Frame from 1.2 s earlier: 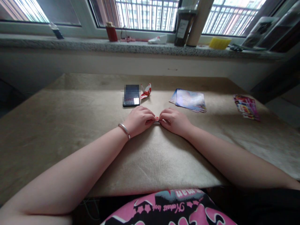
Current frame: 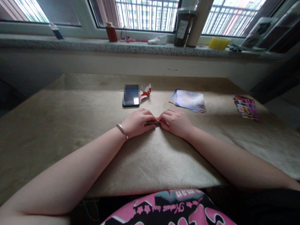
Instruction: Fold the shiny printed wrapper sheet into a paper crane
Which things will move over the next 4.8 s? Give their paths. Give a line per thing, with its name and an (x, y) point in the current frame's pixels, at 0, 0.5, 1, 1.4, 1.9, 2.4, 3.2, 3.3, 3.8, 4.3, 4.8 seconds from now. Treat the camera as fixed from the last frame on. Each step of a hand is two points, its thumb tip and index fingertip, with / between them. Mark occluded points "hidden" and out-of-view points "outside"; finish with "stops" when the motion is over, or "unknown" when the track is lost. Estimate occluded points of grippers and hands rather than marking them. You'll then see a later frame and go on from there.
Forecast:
red and white folded wrapper: (157, 121) (157, 121) (156, 121) (158, 117) (155, 114) (156, 114) (156, 115) (157, 115) (157, 117) (154, 118) (155, 121)
left hand: (155, 126)/(157, 122) (155, 121)/(155, 121) (154, 118)/(154, 120) (156, 114)/(153, 110) (156, 115)/(159, 117) (156, 115)/(157, 118) (156, 119)/(156, 120) (156, 119)/(155, 121) (157, 116)/(158, 119) (154, 114)/(154, 117) (156, 118)/(156, 119)

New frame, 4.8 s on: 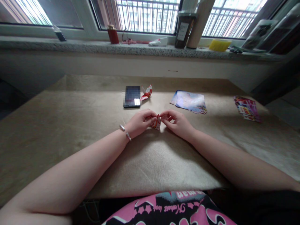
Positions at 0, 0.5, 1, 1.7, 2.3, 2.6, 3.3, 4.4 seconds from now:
left hand: (157, 119)/(157, 120) (158, 120)/(158, 121) (159, 121)/(159, 123) (160, 121)/(158, 120) (161, 124)/(159, 124) (161, 125)/(159, 125) (162, 122)/(160, 124) (162, 122)/(159, 124)
right hand: (162, 120)/(159, 119) (160, 121)/(161, 120) (161, 121)/(161, 121) (161, 122)/(160, 117) (162, 124)/(162, 123) stops

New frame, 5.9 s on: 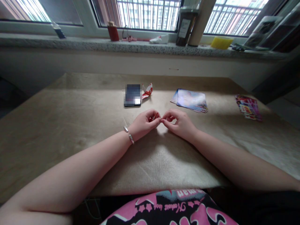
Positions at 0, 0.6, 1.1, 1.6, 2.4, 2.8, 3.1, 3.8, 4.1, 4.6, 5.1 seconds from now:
red and white folded wrapper: (158, 119) (159, 119) (158, 118) (159, 114) (160, 114) (160, 117) (161, 118) (161, 117) (160, 115) (162, 111) (161, 113)
left hand: (163, 120)/(160, 121) (162, 119)/(160, 121) (164, 117)/(161, 118) (163, 119)/(162, 115) (162, 120)/(162, 118) (159, 121)/(161, 121) (159, 121)/(162, 122) (158, 117)/(156, 112) (159, 115)/(157, 115) (162, 118)/(164, 111) (159, 115)/(162, 113)
right hand: (162, 121)/(164, 122) (162, 121)/(164, 122) (160, 123)/(160, 121) (161, 120)/(162, 121) (162, 119)/(163, 121) (162, 118)/(161, 116) (165, 115)/(164, 117) (163, 118)/(166, 119) (162, 117)/(165, 118) (165, 114)/(167, 116) (165, 114)/(167, 116)

